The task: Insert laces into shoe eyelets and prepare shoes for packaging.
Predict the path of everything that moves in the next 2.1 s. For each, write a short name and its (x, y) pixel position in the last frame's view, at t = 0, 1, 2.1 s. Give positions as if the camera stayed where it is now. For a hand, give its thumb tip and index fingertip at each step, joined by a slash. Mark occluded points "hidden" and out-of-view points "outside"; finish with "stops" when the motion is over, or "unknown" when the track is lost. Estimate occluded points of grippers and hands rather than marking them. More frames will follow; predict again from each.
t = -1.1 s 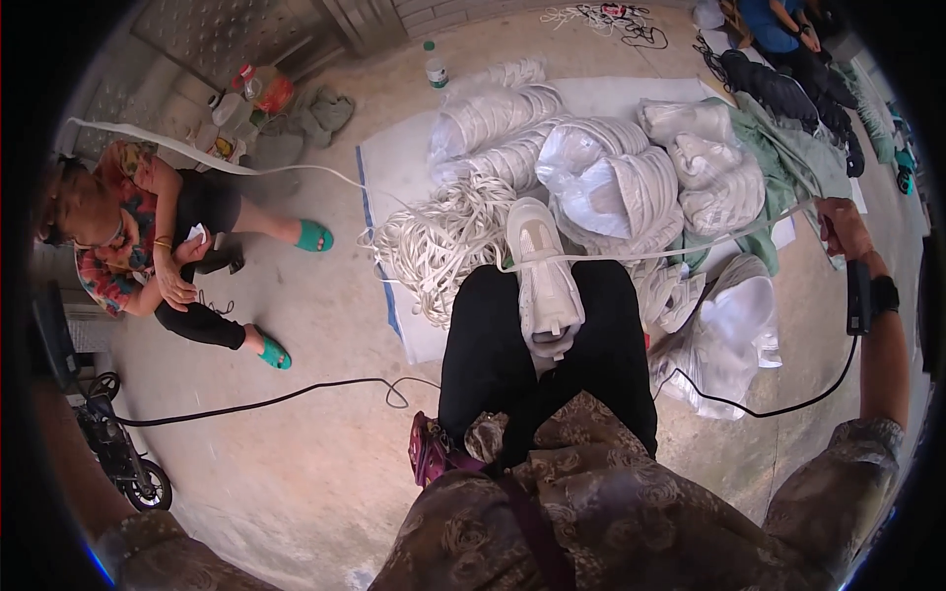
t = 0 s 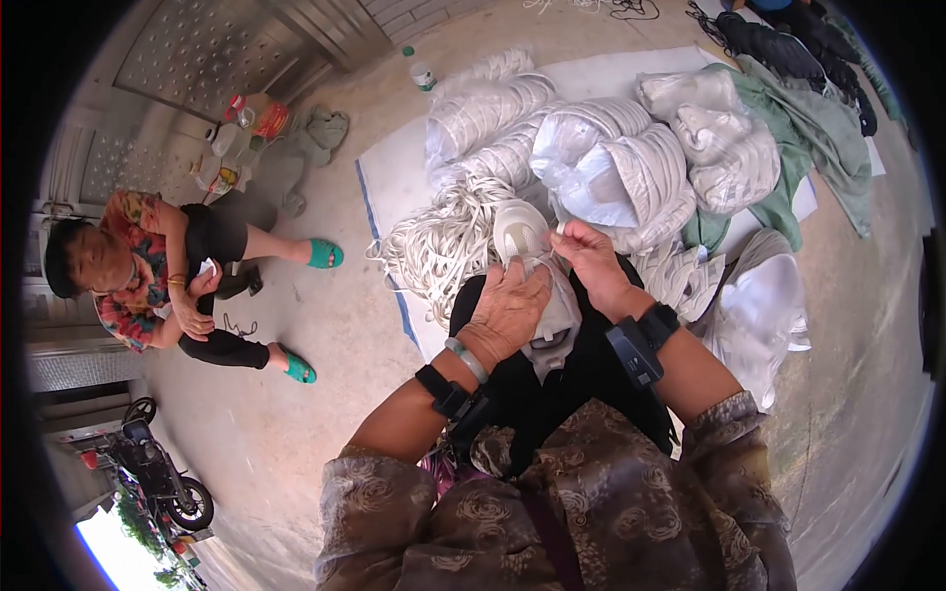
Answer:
left hand: (535, 306)/(539, 294) (530, 302)/(533, 289) (515, 280)/(520, 278)
right hand: (554, 238)/(556, 244) (551, 251)/(555, 252) (574, 271)/(571, 253)

